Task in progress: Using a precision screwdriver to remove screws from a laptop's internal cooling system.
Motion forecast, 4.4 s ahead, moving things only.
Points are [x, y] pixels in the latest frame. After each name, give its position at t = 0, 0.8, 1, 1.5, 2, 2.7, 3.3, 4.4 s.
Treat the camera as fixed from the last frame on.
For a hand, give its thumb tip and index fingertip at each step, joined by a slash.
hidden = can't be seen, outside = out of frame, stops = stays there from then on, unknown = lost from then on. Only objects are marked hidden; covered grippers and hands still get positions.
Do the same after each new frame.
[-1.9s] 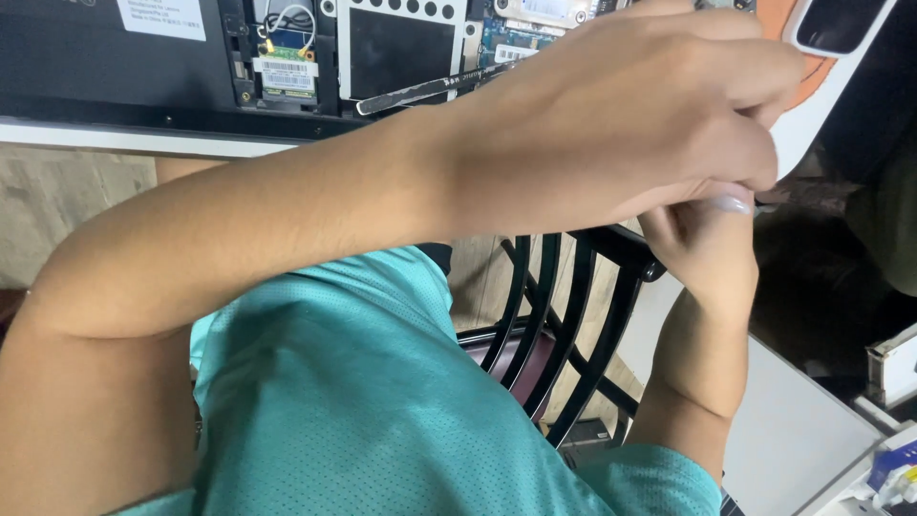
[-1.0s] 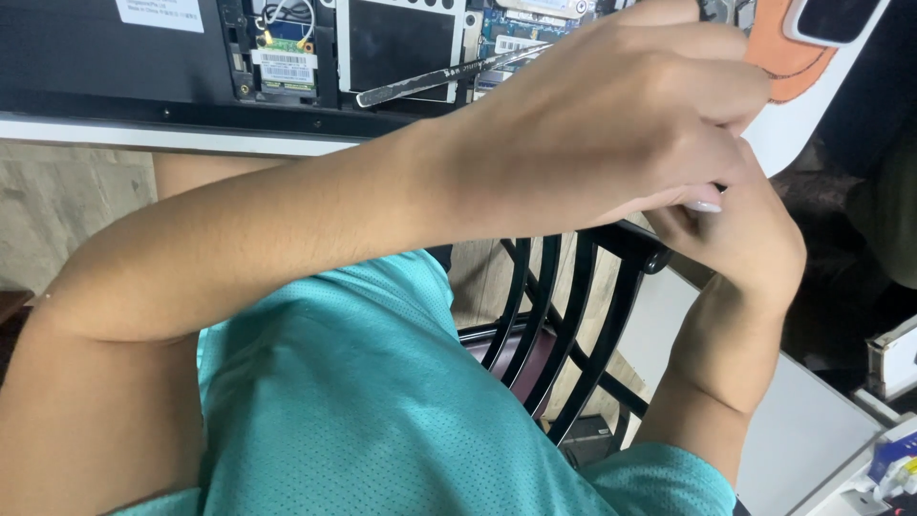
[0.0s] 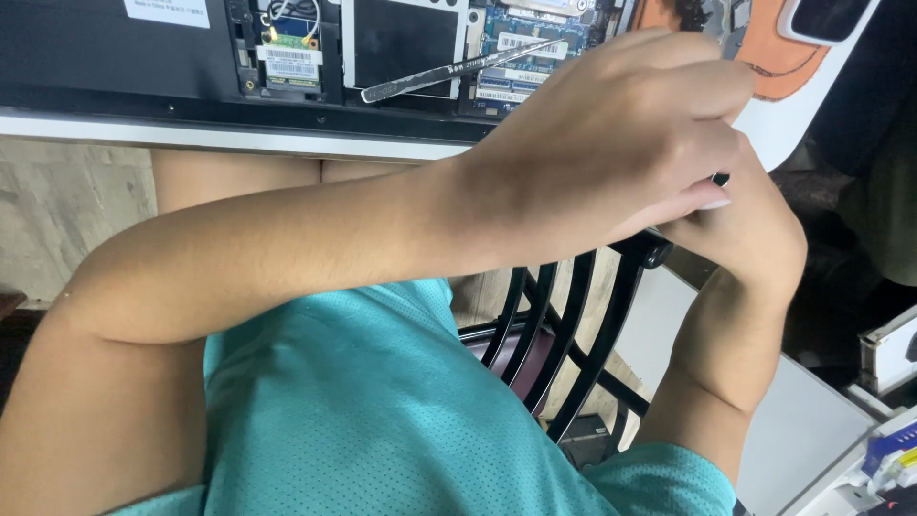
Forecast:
left hand: [727, 186]/[681, 164] [705, 146]/[750, 172] [709, 150]/[676, 183] [717, 140]/[683, 181] [715, 150]/[693, 177] [734, 121]/[673, 145] [725, 144]/[683, 173] [718, 163]/[695, 186]
right hand: [664, 172]/[664, 176] [663, 176]/[707, 220] [683, 191]/[709, 213] [680, 196]/[722, 198] [675, 183]/[686, 186] [658, 166]/[718, 200] [684, 197]/[714, 211] [685, 199]/[712, 211]

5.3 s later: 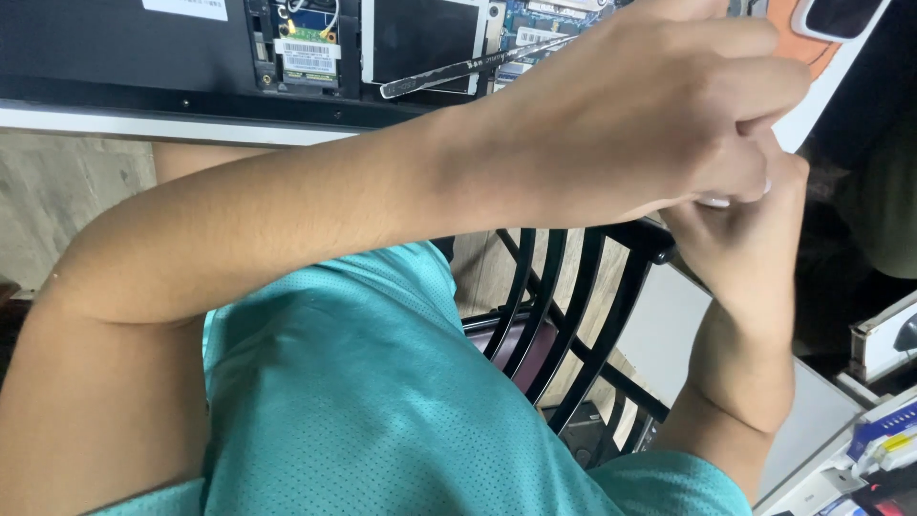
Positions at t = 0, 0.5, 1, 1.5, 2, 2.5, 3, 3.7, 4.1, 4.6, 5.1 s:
left hand: [760, 126]/[695, 151] [771, 137]/[715, 157] [761, 118]/[698, 147] [783, 154]/[725, 147] [778, 146]/[705, 150] [770, 148]/[745, 176] [768, 142]/[698, 143] [761, 126]/[719, 167] [757, 122]/[718, 187] [773, 149]/[750, 187] [753, 148]/[723, 212]
right hand: [667, 167]/[706, 158] [669, 190]/[714, 188] [663, 157]/[703, 163] [684, 196]/[713, 196] [672, 169]/[702, 165] [703, 188]/[703, 177] [673, 173]/[702, 166] [676, 172]/[716, 167] [678, 189]/[688, 189] [668, 174]/[692, 156] [696, 191]/[715, 213]

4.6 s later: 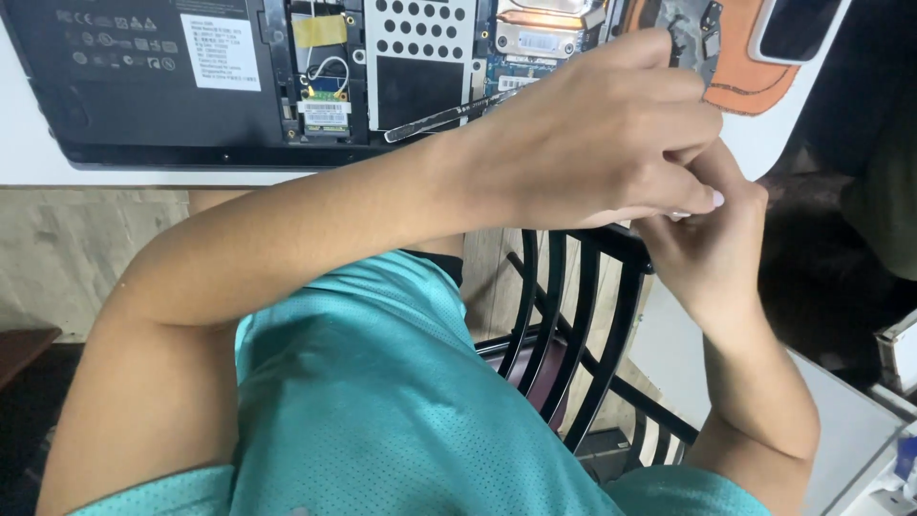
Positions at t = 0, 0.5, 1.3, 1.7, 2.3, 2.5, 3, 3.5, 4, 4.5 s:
left hand: [706, 156]/[694, 190] [691, 157]/[674, 213] [695, 193]/[653, 226] [680, 155]/[666, 200] [691, 197]/[690, 221] [685, 175]/[669, 208] [689, 172]/[672, 216] [686, 168]/[681, 205] [686, 178]/[647, 207] [682, 150]/[655, 200]
right hand: [637, 185]/[654, 168] [668, 199]/[686, 217] [634, 201]/[639, 183] [647, 201]/[669, 176] [647, 203]/[638, 199] [637, 180]/[654, 162] [668, 196]/[673, 203] [620, 183]/[662, 159] [671, 201]/[689, 214] [650, 188]/[654, 173]

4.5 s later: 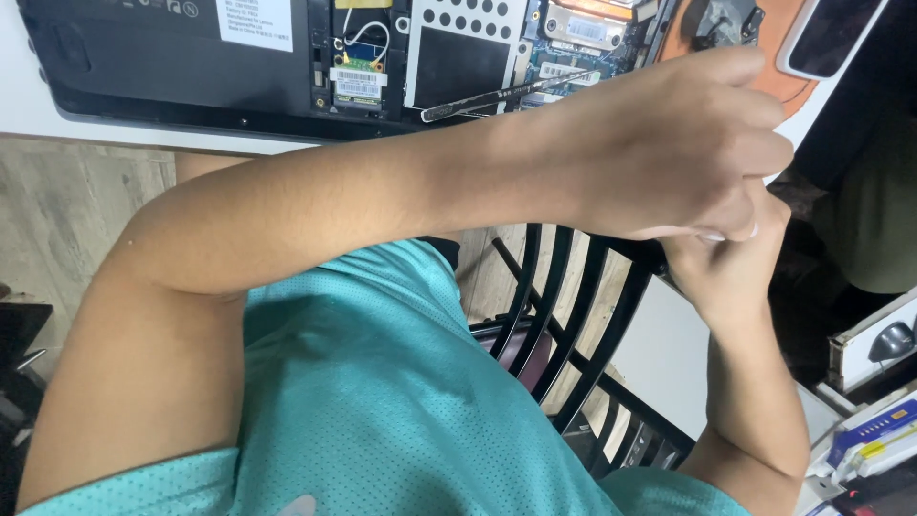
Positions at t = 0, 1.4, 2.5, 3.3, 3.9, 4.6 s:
green precision screwdriver: hidden hidden hidden hidden [733, 214] [690, 208]
left hand: [742, 159]/[703, 206] [741, 166]/[716, 206] [751, 169]/[722, 201] [750, 152]/[699, 193] [734, 189]/[703, 181] [598, 131]/[596, 151]
right hand: [683, 192]/[688, 176] [674, 182]/[694, 168] [696, 207]/[675, 203] [676, 187]/[718, 205] [680, 204]/[741, 173] [671, 209]/[727, 189]

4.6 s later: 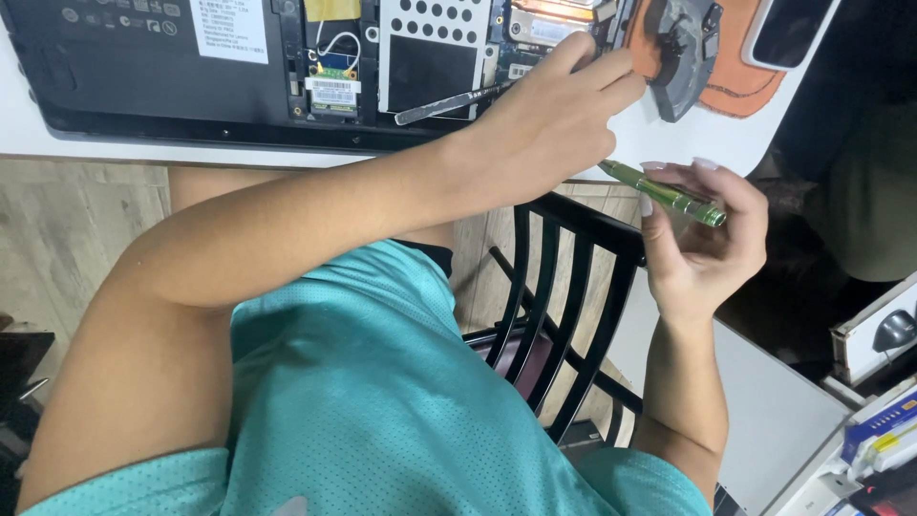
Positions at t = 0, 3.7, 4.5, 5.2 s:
green precision screwdriver: [663, 193] [557, 141] [597, 145] [638, 139]
black laptop with exposed internals: [327, 69] [327, 69] outside outside
left hand: [574, 128]/[573, 147] outside outside outside
right hand: [646, 196]/[696, 173] [604, 109]/[597, 104] [675, 89]/[616, 129] [705, 94]/[643, 133]

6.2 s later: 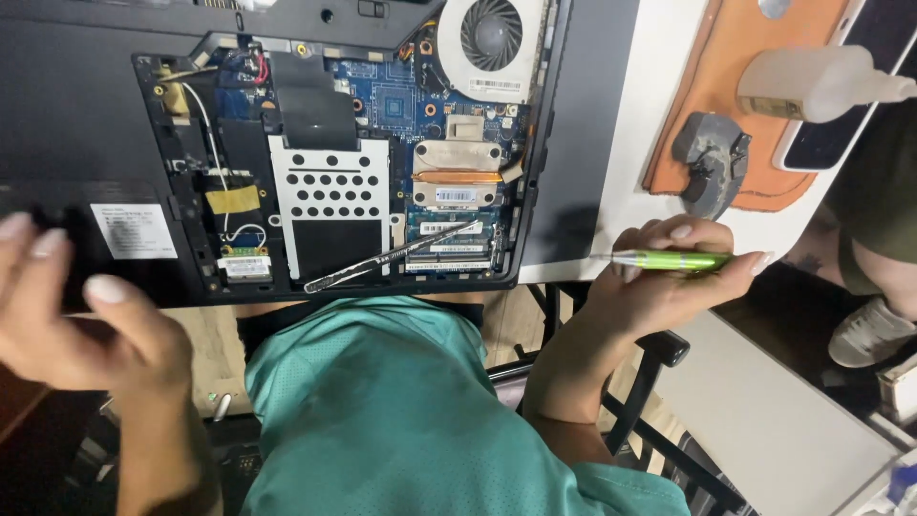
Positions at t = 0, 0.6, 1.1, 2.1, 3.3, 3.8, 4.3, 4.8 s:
green precision screwdriver: [671, 259] [648, 243] [600, 245] [578, 205] [577, 201] [584, 210] [586, 212] [591, 219]
left hand: [93, 280]/[52, 237] [144, 264]/[129, 227] [154, 265]/[139, 232] [573, 282]/[586, 235] [639, 267]/[624, 228] [634, 275]/[638, 216] [637, 271]/[647, 210] [636, 301]/[663, 237]
right hand: [761, 267]/[673, 242] [650, 257]/[651, 236] [577, 235]/[590, 235] [561, 207]/[568, 206] [568, 213]/[604, 180] [568, 214]/[589, 201] [538, 238]/[591, 194] [535, 223]/[588, 201]

